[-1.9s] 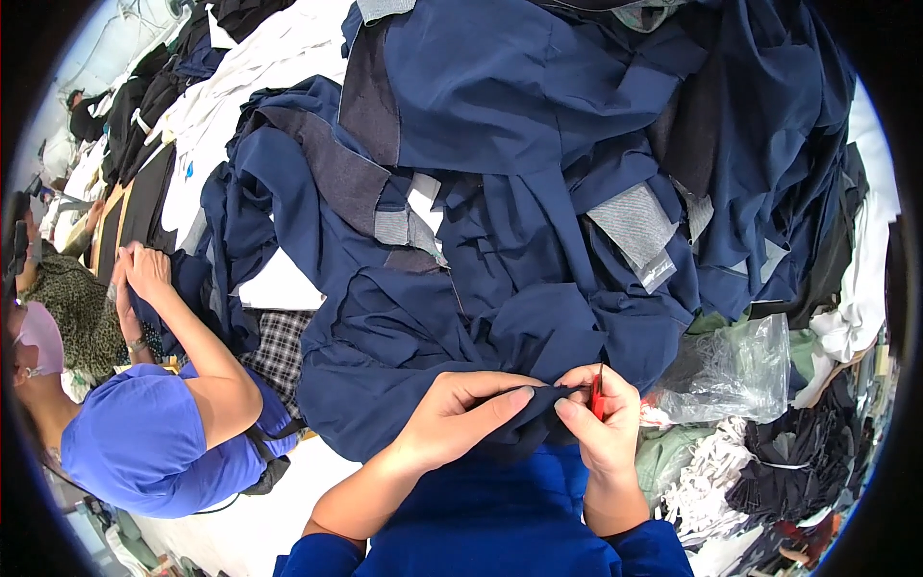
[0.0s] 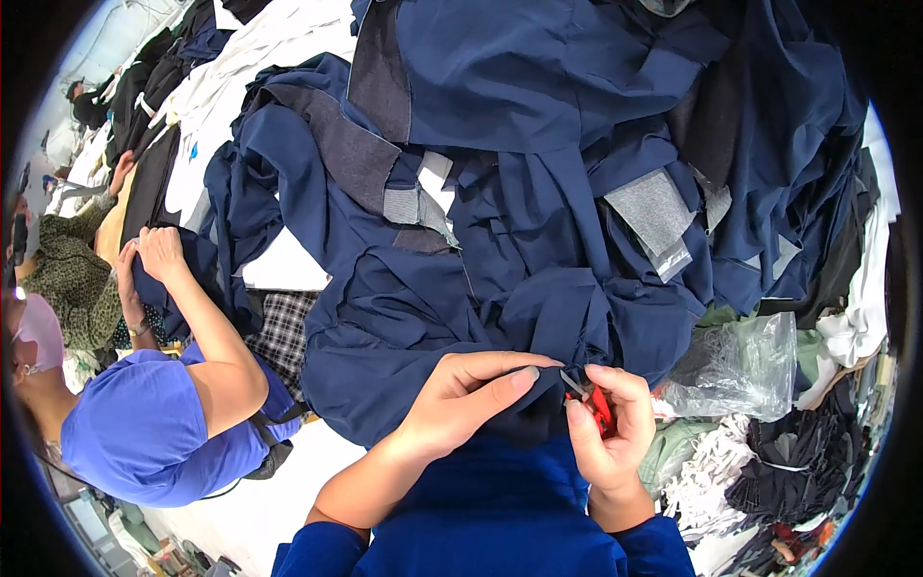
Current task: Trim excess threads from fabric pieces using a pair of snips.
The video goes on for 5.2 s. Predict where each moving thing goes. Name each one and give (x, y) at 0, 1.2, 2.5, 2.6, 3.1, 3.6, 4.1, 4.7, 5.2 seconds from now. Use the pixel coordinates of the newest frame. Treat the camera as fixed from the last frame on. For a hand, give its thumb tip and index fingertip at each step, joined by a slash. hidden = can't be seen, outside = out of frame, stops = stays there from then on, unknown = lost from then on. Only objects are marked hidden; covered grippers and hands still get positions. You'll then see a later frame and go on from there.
red thread snips: (593, 401) hidden (583, 407) (578, 404) (579, 408) (573, 410) (588, 403) (609, 395) (601, 384)
left hand: (529, 375)/(554, 363) (531, 378)/(553, 367) (533, 377)/(556, 362) (531, 377)/(553, 360) (527, 378)/(551, 362) (522, 380)/(543, 363) (527, 389)/(546, 375) (531, 411)/(541, 394) (540, 414)/(547, 401)

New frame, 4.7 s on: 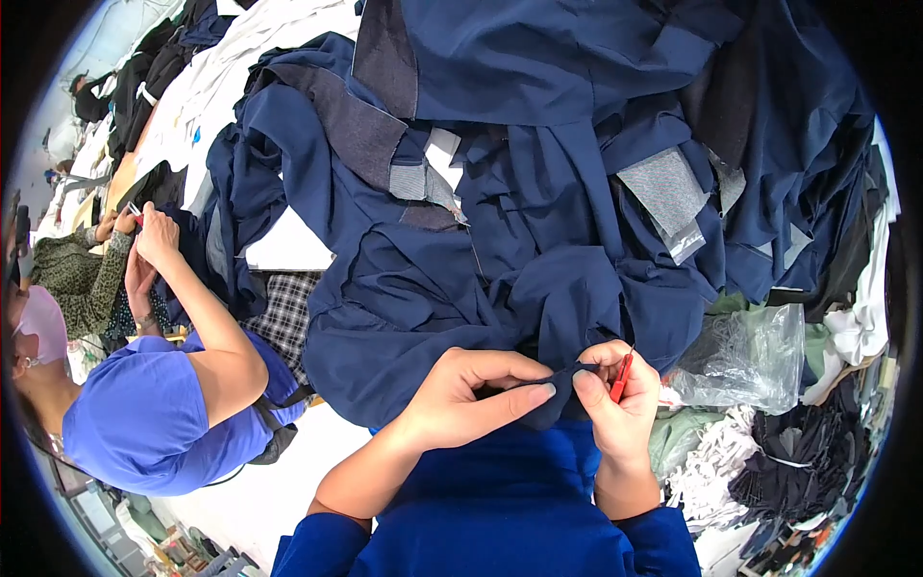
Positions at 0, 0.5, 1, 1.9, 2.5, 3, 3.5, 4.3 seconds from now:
red thread snips: (622, 376) (614, 365) (595, 390) (592, 395) (594, 393) (590, 390) (584, 399) (598, 382)
left hand: (541, 392)/(552, 374) (551, 395)/(558, 381) (541, 360)/(555, 344) (532, 359)/(552, 345) (531, 359)/(553, 348) (530, 361)/(552, 351) (512, 357)/(533, 360) (521, 368)/(541, 372)
right hand: (574, 373)/(581, 367) (570, 362)/(575, 360) (567, 392)/(599, 356) (562, 395)/(587, 357) (564, 387)/(590, 352) (568, 382)/(586, 354) (556, 399)/(574, 365) (571, 384)/(593, 347)

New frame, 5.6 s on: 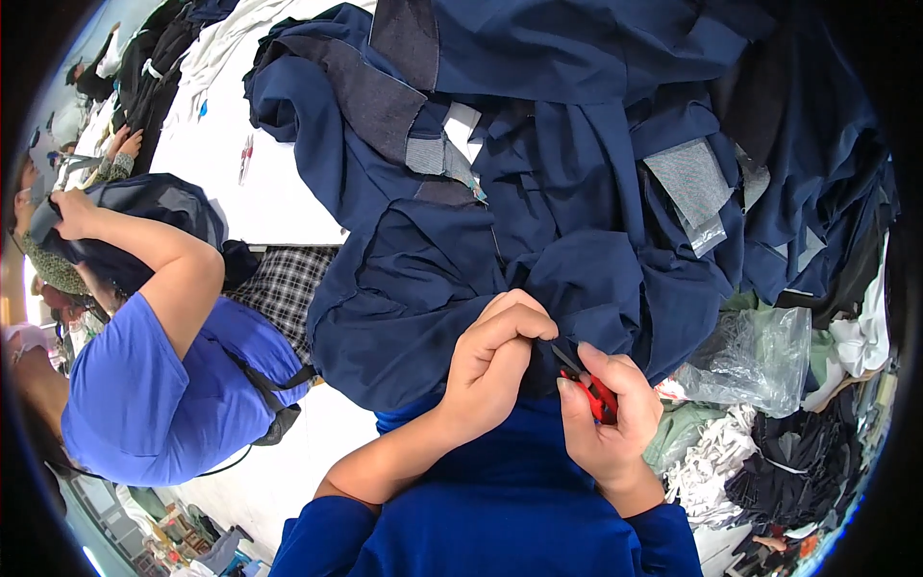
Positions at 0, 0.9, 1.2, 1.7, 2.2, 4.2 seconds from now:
red thread snips: (591, 391) (596, 393) (596, 396) (594, 393) (573, 375) (584, 386)
left hand: (521, 343)/(548, 342) (526, 343)/(547, 350) (528, 345)/(549, 353) (531, 346)/(550, 355) (533, 346)/(551, 351) (533, 354)/(549, 365)

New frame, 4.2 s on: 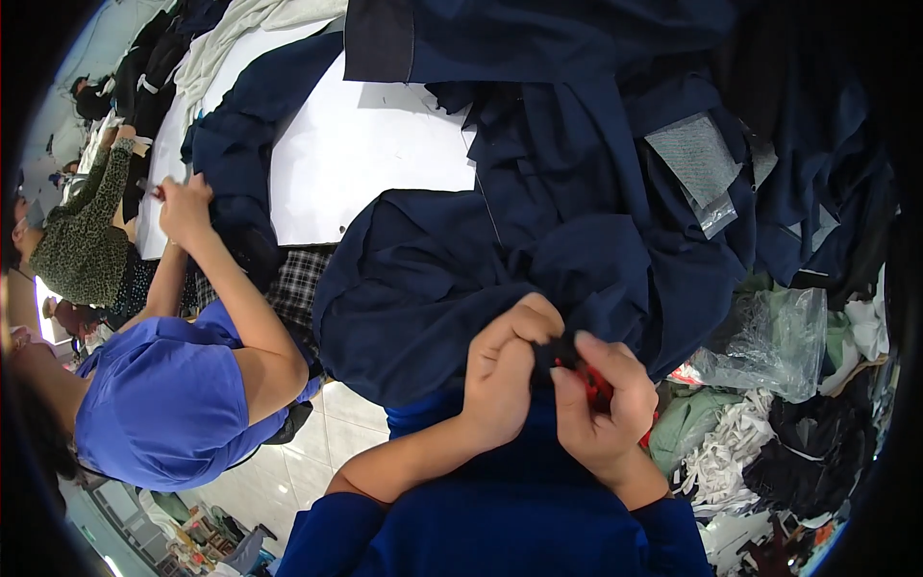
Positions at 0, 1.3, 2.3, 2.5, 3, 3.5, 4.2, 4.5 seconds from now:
red thread snips: (587, 379) (586, 372) (595, 369) (595, 366) (620, 369) (616, 351) (598, 378) (602, 370)
left hand: (534, 346)/(550, 357) (532, 325)/(540, 343) (534, 319)/(549, 336) (536, 321)/(551, 337) (553, 338)/(565, 350) (546, 340)/(554, 354) (542, 331)/(557, 350) (548, 333)/(565, 351)
right hand: (562, 363)/(585, 333) (558, 359)/(579, 333) (565, 359)/(586, 332) (565, 357)/(585, 329) (570, 352)/(604, 306) (599, 364)/(616, 300) (568, 371)/(587, 334) (569, 362)/(590, 326)

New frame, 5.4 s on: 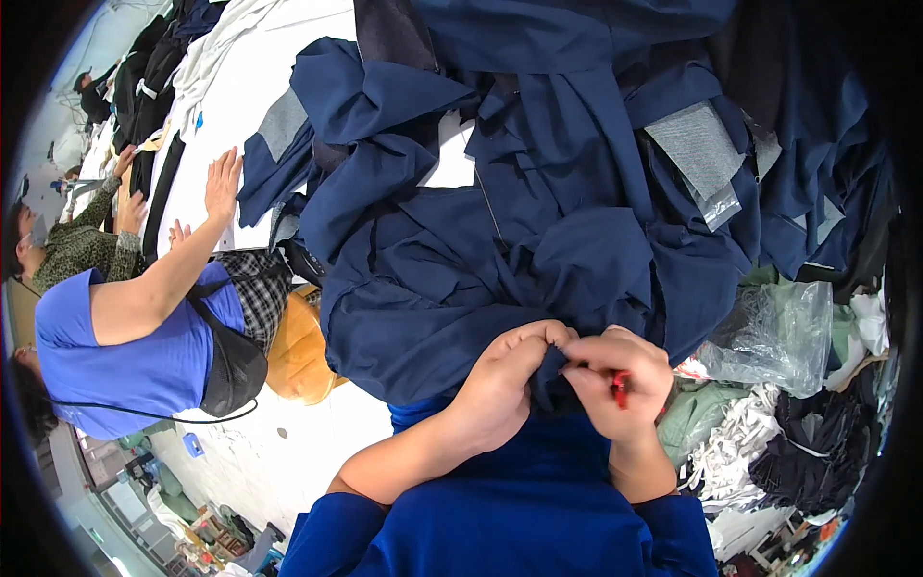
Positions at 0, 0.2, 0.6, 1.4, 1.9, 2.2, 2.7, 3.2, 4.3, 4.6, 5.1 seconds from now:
red thread snips: (619, 387) (662, 334) (593, 367) (607, 387) (617, 367) (588, 378) (594, 372) (608, 367) (652, 328) (783, 362) (635, 374)
navy blue garment: (509, 288) (507, 289) (508, 288) (506, 289) (505, 290) (505, 292) (504, 292) (504, 291) (508, 305) (524, 301) (506, 314)
left hand: (550, 348)/(567, 362) (549, 345)/(562, 363) (543, 338)/(561, 349) (536, 360)/(538, 344) (532, 352)/(513, 290) (532, 348)/(502, 287) (533, 347)/(502, 291) (537, 354)/(506, 288) outside outside (551, 416)/(574, 339)
right hand: (572, 366)/(578, 346) (615, 320)/(615, 314) (545, 367)/(561, 317) (570, 352)/(582, 345) (569, 368)/(608, 328) (553, 379)/(578, 347) (561, 367)/(582, 343) (575, 349)/(592, 322) (621, 311)/(637, 323) (799, 341)/(806, 302) (583, 370)/(619, 374)

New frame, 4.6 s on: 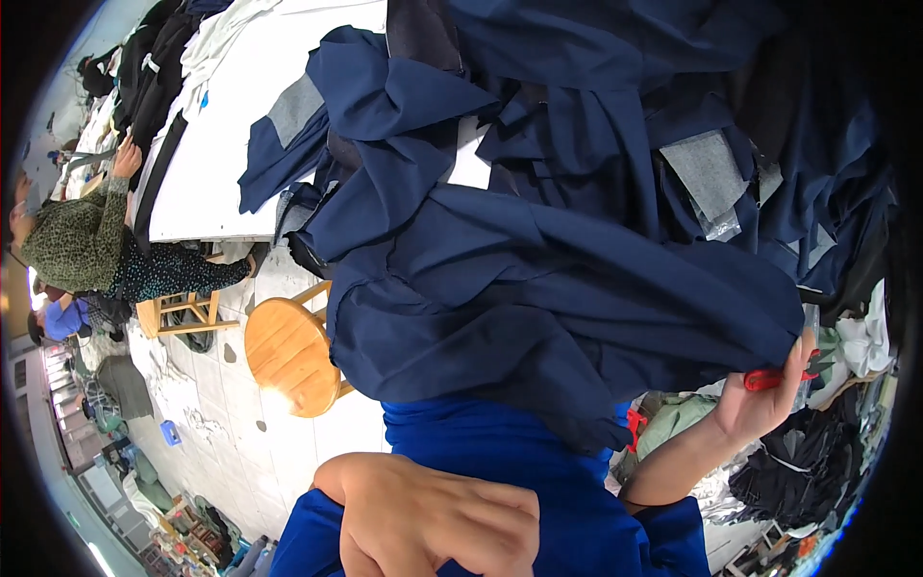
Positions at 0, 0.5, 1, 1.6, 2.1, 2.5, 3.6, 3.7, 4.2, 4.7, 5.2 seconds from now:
red thread snips: (774, 376) (640, 382) (579, 469) (579, 419) (614, 387) (660, 345) (596, 354) (604, 349) (636, 340) (645, 328) (652, 330)
navy blue garment: (531, 307) (518, 319) (520, 336) (504, 323) (503, 333) (502, 331) (486, 326) (480, 325) (474, 332) (475, 318) (486, 302)
left hand: outside (558, 420)/(581, 347) (548, 351)/(561, 328) (488, 331)/(501, 322) (520, 413)/(523, 386) (549, 364)/(553, 354) (544, 360)/(551, 321) (548, 365)/(553, 299) (759, 523)/(812, 451) (691, 539)/(762, 434) (654, 540)/(744, 405)
right hand: (790, 358)/(798, 323) (591, 377)/(625, 382) (541, 490)/(569, 474) (547, 432)/(556, 422) (577, 370)/(574, 355) (616, 331)/(622, 320) (567, 363)/(582, 336) (566, 350)/(577, 335) (607, 329)/(616, 328) (611, 318)/(620, 317) (612, 321)/(622, 321)

